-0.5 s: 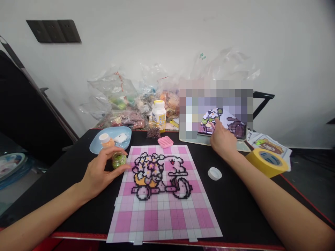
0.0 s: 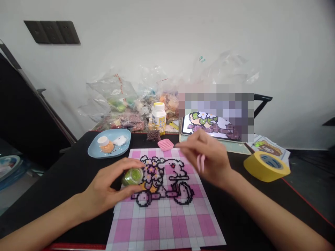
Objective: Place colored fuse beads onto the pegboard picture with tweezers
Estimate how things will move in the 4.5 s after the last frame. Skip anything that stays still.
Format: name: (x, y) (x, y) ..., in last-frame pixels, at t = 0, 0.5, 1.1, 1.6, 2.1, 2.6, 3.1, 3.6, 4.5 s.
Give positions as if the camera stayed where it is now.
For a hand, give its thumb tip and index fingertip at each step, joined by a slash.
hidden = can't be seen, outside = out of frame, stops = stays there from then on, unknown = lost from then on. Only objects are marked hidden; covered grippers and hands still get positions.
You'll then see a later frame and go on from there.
pink tweezers: (201, 162) (164, 227) (164, 195) (170, 183) (176, 164) (177, 170) (177, 168) (175, 173) (169, 188)
small jar of green beads: (133, 177) (138, 202) (141, 191) (139, 190) (131, 169) (130, 171) (130, 170) (133, 173) (136, 181)
left hand: (139, 186)/(142, 167) (150, 226)/(162, 200) (145, 210)/(154, 191) (143, 210)/(152, 188) (134, 173)/(143, 166) (134, 176)/(142, 167) (135, 176)/(143, 167) (142, 184)/(144, 167) (145, 198)/(149, 175)
right hand: (184, 147)/(179, 146) (159, 218)/(156, 216) (138, 202)/(141, 200) (142, 183)/(142, 183) (174, 160)/(175, 165) (173, 169)/(169, 173) (176, 167)/(171, 169) (176, 170)/(172, 173) (148, 176)/(146, 176)

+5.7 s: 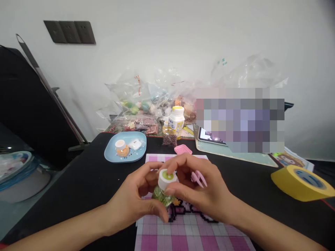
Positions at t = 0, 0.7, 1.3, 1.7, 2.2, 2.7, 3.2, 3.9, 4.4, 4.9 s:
pink tweezers: (199, 179) (201, 188) (208, 171) (209, 177) (210, 184) (167, 161) (175, 157) (169, 155) (197, 129) (223, 168)
small jar of green beads: (164, 193) (157, 183) (162, 191) (163, 194) (167, 205) (152, 173) (155, 173) (155, 171) (143, 164) (137, 173)
white jar lid with green label: (167, 178) (161, 171) (166, 176) (168, 179) (170, 187) (157, 158) (163, 159) (161, 155) hidden hidden
left hand: (175, 221)/(171, 171) (170, 197)/(156, 160) (166, 195)/(163, 154) (165, 194)/(166, 156) (167, 199)/(173, 161) (153, 162)/(156, 140) (152, 158)/(160, 144) (150, 160)/(158, 145) (146, 149)/(152, 159) (143, 149)/(145, 164)
right hand: (165, 188)/(168, 174) (167, 179)/(166, 161) (170, 183)/(162, 156) (169, 188)/(159, 161) (174, 194)/(157, 182) (158, 164)/(141, 157) (166, 161)/(146, 163) (162, 161)/(151, 153) (192, 133)/(192, 125) (227, 171)/(226, 169)

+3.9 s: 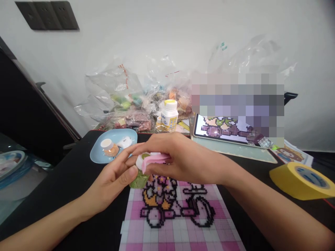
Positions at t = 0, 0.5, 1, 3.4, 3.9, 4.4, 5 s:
pink tweezers: (154, 159) (189, 127) (218, 167) (170, 148) (175, 143) (174, 146) (172, 148)
small jar of green beads: (140, 177) (124, 171) (119, 180) hidden hidden outside (117, 183)
left hand: (134, 165)/(144, 146) (128, 153)/(136, 164) (126, 153)/(128, 169) unknown
right hand: (146, 167)/(133, 157) (183, 131)/(184, 122) (222, 171)/(221, 168) (169, 151)/(179, 145) (173, 147)/(183, 143) (172, 148)/(181, 148) (171, 151)/(179, 147)

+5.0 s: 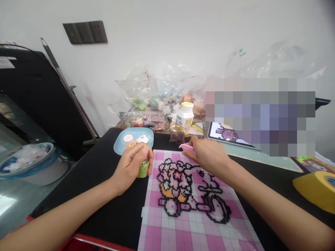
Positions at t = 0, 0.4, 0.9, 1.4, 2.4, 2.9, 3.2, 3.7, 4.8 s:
pink tweezers: (186, 146) (191, 142) (189, 145) (189, 144) (231, 163) (180, 145) (178, 154) (179, 153) (135, 137)
small jar of green beads: (142, 168) (145, 165) (150, 162) (152, 161) (155, 165) (158, 170) (157, 169) (157, 171) (152, 172)
white jar lid with green label: hidden hidden hidden hidden (245, 181) (159, 151) (158, 158) (159, 161) (157, 170)
left hand: (149, 147)/(152, 160) (151, 152)/(153, 153) (151, 153)/(159, 144) (157, 158)/(159, 155) (164, 176)/(163, 161) (165, 182)/(166, 162) (164, 178)/(166, 155) (163, 179)/(163, 149) (157, 180)/(162, 164)
right hand: (185, 149)/(193, 146) (189, 146)/(198, 145) (185, 147)/(195, 144) (189, 147)/(197, 145) (247, 175)/(240, 169) (160, 152)/(156, 151) (159, 167)/(152, 160) (160, 164)/(155, 157) (138, 139)/(134, 133)

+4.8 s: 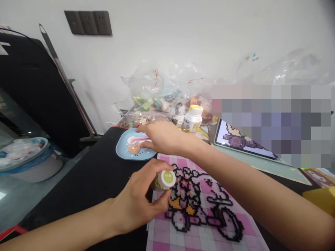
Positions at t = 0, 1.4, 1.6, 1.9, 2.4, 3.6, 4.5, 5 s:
pink tweezers: (140, 139) hidden (164, 123) (171, 127) (177, 125) (199, 149) (194, 142) (196, 140)
small jar of green beads: (161, 181) hidden hidden hidden hidden (146, 174) stops
white jar lid with green label: (167, 178) hidden hidden hidden hidden (128, 173) stops
small white-capped jar of orange beads: (133, 146) hidden (166, 129) stops
small clear bag of brown beads: (183, 139) (183, 139) (183, 139) (183, 139) (183, 139) (168, 135) (174, 138) (178, 139)
left hand: (166, 189)/(174, 173) (156, 168)/(156, 159) (162, 171)/(151, 177) (161, 168)/(146, 179) (161, 163)/(150, 161) (167, 137)/(168, 129) (178, 138)/(177, 134) (180, 148)/(183, 136)

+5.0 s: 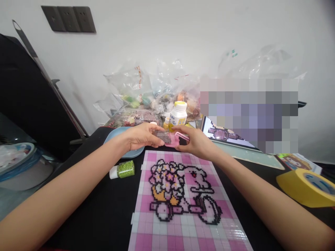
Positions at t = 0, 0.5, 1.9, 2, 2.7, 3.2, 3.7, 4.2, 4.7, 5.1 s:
left hand: (164, 145)/(168, 133) (169, 145)/(168, 146) (170, 140)/(168, 141) (169, 140)/(167, 138) (170, 138)/(167, 133) (171, 137)/(168, 132) stops
right hand: (177, 146)/(171, 131) (176, 151)/(168, 140) (175, 139)/(175, 144) (175, 139)/(175, 143) (173, 140)/(170, 134) (173, 142)/(169, 134) (173, 143)/(168, 133) (173, 141)/(171, 133) (173, 142)/(171, 136) (174, 143)/(170, 136)

